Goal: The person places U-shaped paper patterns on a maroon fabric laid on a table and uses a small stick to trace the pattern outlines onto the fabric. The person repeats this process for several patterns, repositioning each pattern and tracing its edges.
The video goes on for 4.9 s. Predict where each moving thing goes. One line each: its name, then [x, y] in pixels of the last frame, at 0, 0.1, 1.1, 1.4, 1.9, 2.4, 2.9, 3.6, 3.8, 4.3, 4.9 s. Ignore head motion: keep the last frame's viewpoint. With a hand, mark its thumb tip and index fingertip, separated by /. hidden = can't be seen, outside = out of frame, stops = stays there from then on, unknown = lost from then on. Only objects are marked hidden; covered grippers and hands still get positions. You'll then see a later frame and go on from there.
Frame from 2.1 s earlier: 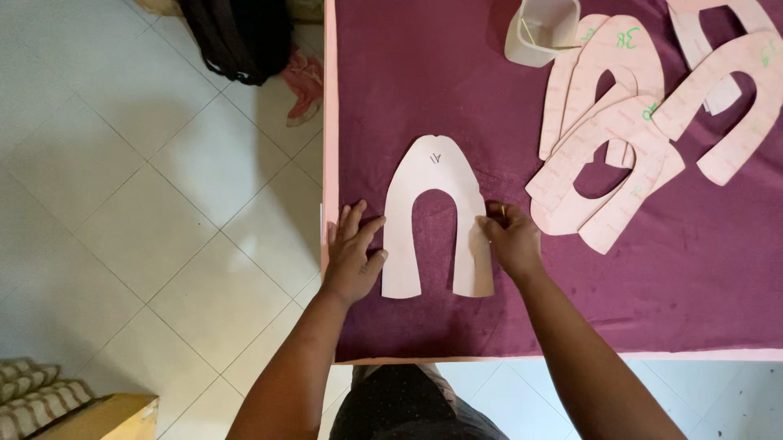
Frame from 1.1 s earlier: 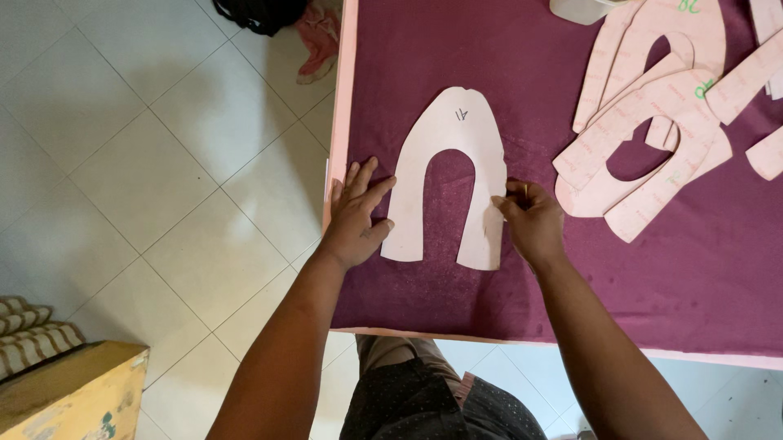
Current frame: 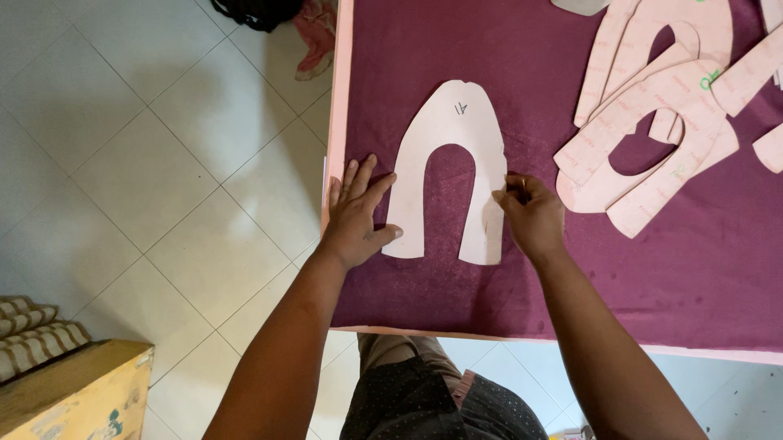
small thin tracing stick: [524, 183] [524, 184] [511, 188] [512, 190] [514, 189] [514, 188] [512, 189] [510, 191] [509, 191] [463, 179] [401, 161]
left hand: [400, 234]/[393, 177] [400, 235]/[393, 177] [400, 239]/[392, 183] [398, 241]/[391, 186] [401, 242]/[393, 184] [400, 241]/[392, 185] [396, 239]/[404, 193] [477, 246]/[452, 182] [477, 246]/[453, 184] [479, 242]/[453, 163] [479, 252]/[463, 168]
right hand: [497, 193]/[512, 182] [496, 193]/[511, 180] [494, 200]/[506, 174] [496, 201]/[506, 175] [497, 201]/[506, 175] [497, 199]/[505, 173] [494, 200]/[507, 174] [488, 204]/[507, 172] [486, 204]/[505, 172] [470, 164]/[476, 138] [403, 152]/[405, 150]

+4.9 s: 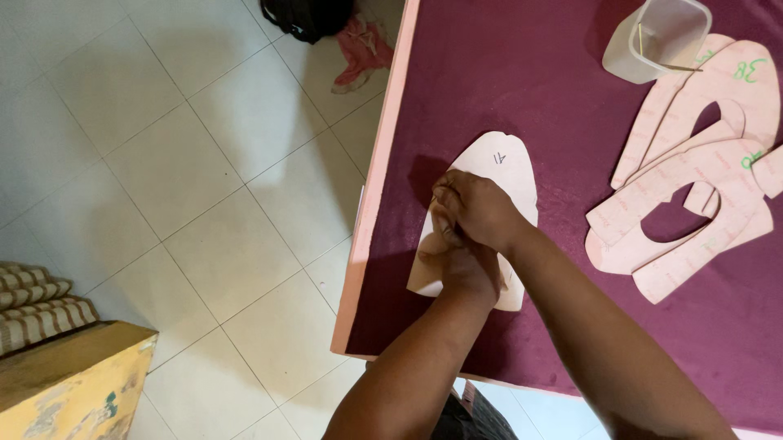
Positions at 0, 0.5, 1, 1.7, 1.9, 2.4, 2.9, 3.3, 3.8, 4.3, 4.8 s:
U-shaped paper pattern marked 41: [493, 172] [489, 158] [483, 177] [470, 176] [473, 170] [488, 174] stops
small thin tracing stick: [436, 198] [450, 175] [484, 150] [479, 146] [486, 141] [499, 138] [515, 140] [520, 145] [525, 149] [527, 155] [538, 215]
left hand: [501, 295]/[495, 210] [502, 292]/[493, 206] [504, 258]/[483, 198] [503, 245]/[479, 199] [505, 245]/[487, 188] [506, 248]/[500, 166] [507, 252]/[500, 164] [506, 251]/[499, 167] stops
right hand: [440, 190]/[440, 187] [454, 178]/[449, 174] [506, 143]/[494, 144] [482, 146]/[483, 142] [488, 143]/[490, 140] [500, 137]/[504, 133] [514, 141]/[517, 138] [518, 145]/[521, 143] [524, 151]/[528, 149] [528, 160]/[531, 155] [538, 226]/[539, 218]

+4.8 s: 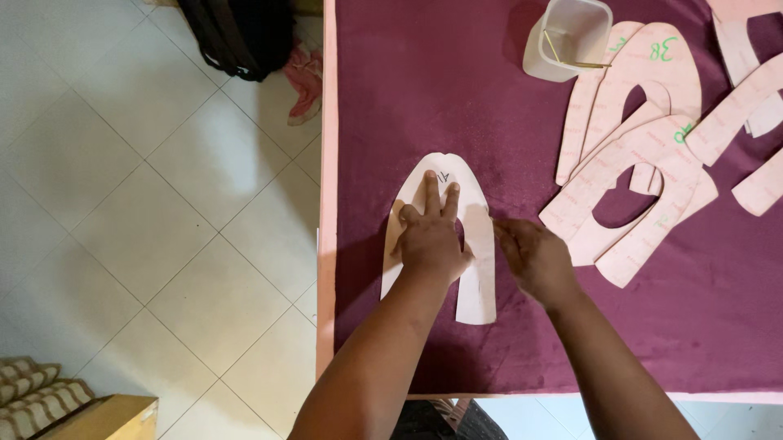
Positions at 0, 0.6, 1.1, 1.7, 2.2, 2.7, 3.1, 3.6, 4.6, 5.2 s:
small thin tracing stick: [494, 220] [500, 288] [498, 303] [489, 187] [499, 234] [503, 308] [503, 311] [499, 316] [478, 316] [468, 314]
left hand: [472, 260]/[453, 181] [472, 266]/[468, 209] [475, 290]/[467, 206] stops
right hand: [496, 231]/[497, 222] [496, 295]/[497, 291] [499, 323]/[499, 314] [484, 190]/[487, 191] [501, 246]/[501, 239] [506, 316]/[503, 307] [508, 325]/[506, 313] [508, 327]/[507, 316] [487, 323]/[482, 315] [474, 327]/[474, 317]

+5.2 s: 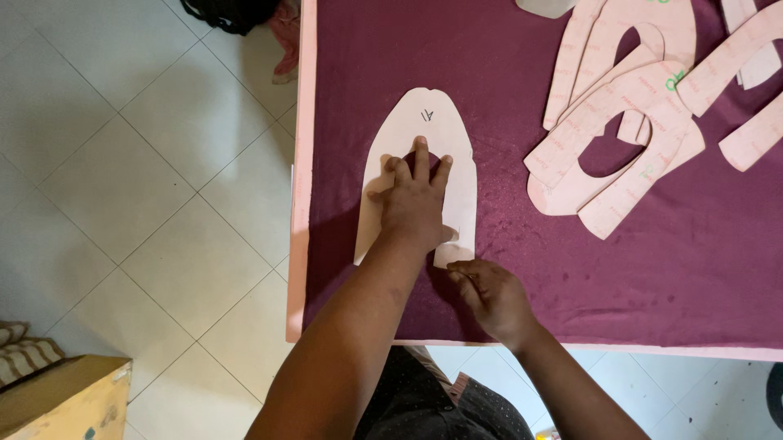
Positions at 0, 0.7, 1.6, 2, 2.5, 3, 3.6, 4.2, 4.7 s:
small thin tracing stick: [448, 269] [472, 271] [441, 266] [441, 259] [442, 262] [450, 217] [454, 197] [456, 177] [439, 161]
left hand: [454, 242]/[448, 154] [455, 242]/[449, 155] [455, 242]/[448, 154] [454, 242]/[450, 153] [454, 241]/[452, 155] [429, 193]/[450, 158] [408, 186]/[430, 148] [383, 188]/[424, 154] [395, 172]/[401, 164]
right hand: [454, 281]/[454, 271] [477, 279]/[478, 274] [449, 281]/[445, 268] [446, 273]/[445, 263] [451, 270]/[449, 262] [455, 226]/[457, 221] [459, 205]/[461, 201] [461, 183]/[464, 178] [445, 163]/[448, 160]

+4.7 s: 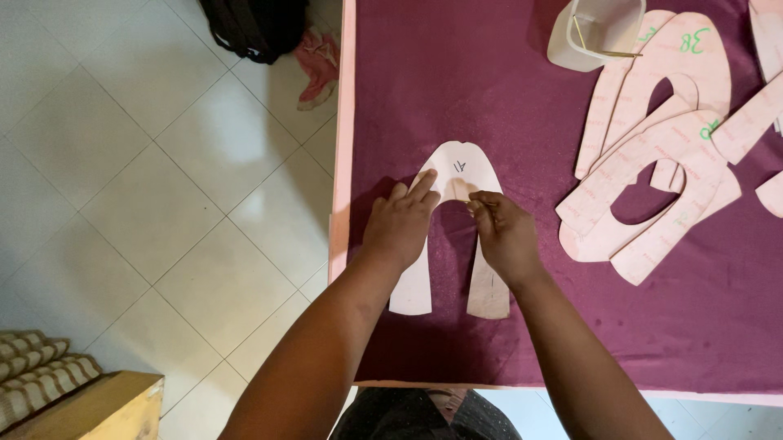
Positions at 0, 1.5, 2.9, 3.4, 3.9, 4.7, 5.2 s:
small thin tracing stick: [467, 202] [439, 221] [432, 258] [435, 263] [440, 300] [433, 310] [412, 313]
left hand: [424, 213]/[430, 204] [412, 253]/[434, 199] [410, 289]/[427, 195] [412, 287]/[427, 193] stops
right hand: [474, 205]/[476, 200] [444, 224]/[442, 217] [442, 271]/[438, 260] [449, 283]/[445, 268] [454, 313]/[448, 301] [444, 323]/[439, 311] [424, 327]/[420, 316]

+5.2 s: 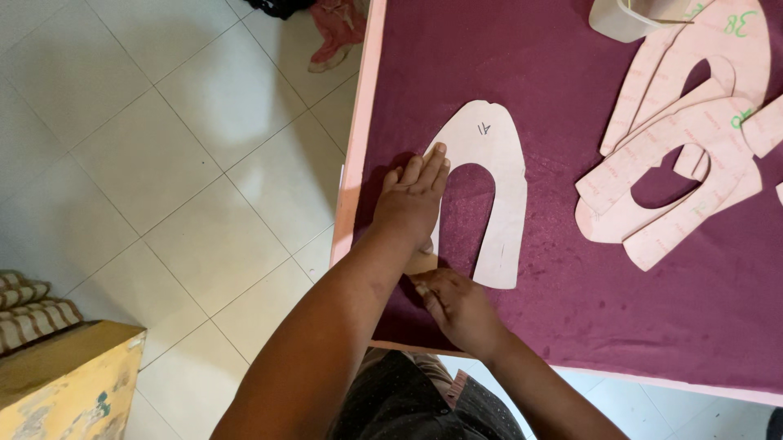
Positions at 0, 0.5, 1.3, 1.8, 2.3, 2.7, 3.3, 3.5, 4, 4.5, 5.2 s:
U-shaped paper pattern marked 41: [478, 147] [479, 148] [480, 148] [481, 143] [485, 141] [486, 142] [484, 143] [485, 145] [483, 145] [477, 152] [306, 217]
small thin tracing stick: [414, 279] [410, 276] [427, 281] [447, 242] [407, 268] [402, 262] [414, 216] [415, 213] [466, 170] hidden hidden
pink U-shaped pattern marked 40: [718, 131] [718, 131] [718, 131] [718, 131] [718, 131] [718, 131] [718, 131] [718, 131] [718, 131] [718, 131] outside
pink U-shaped pattern, no visible number: [609, 221] [609, 221] [609, 221] [609, 221] [609, 221] [609, 221] [609, 221] [609, 221] [609, 221] [609, 221] [700, 201]
left hand: [418, 251]/[445, 158] [418, 251]/[446, 159] [418, 244]/[449, 158] [452, 256]/[444, 236] [464, 284]/[460, 257] [455, 282]/[450, 251] [467, 260]/[439, 234] [460, 264]/[451, 240] [447, 269]/[448, 250] [419, 272]/[398, 216] [383, 314]/[378, 294]
right hand: [425, 294]/[422, 283] [420, 289]/[417, 278] [435, 295]/[434, 282] [462, 259]/[459, 248] [419, 276]/[414, 267] [413, 275]/[403, 264] [420, 230]/[418, 219] [422, 217]/[419, 209] [482, 175]/[473, 171] [550, 243]/[557, 210] [617, 214]/[613, 186]

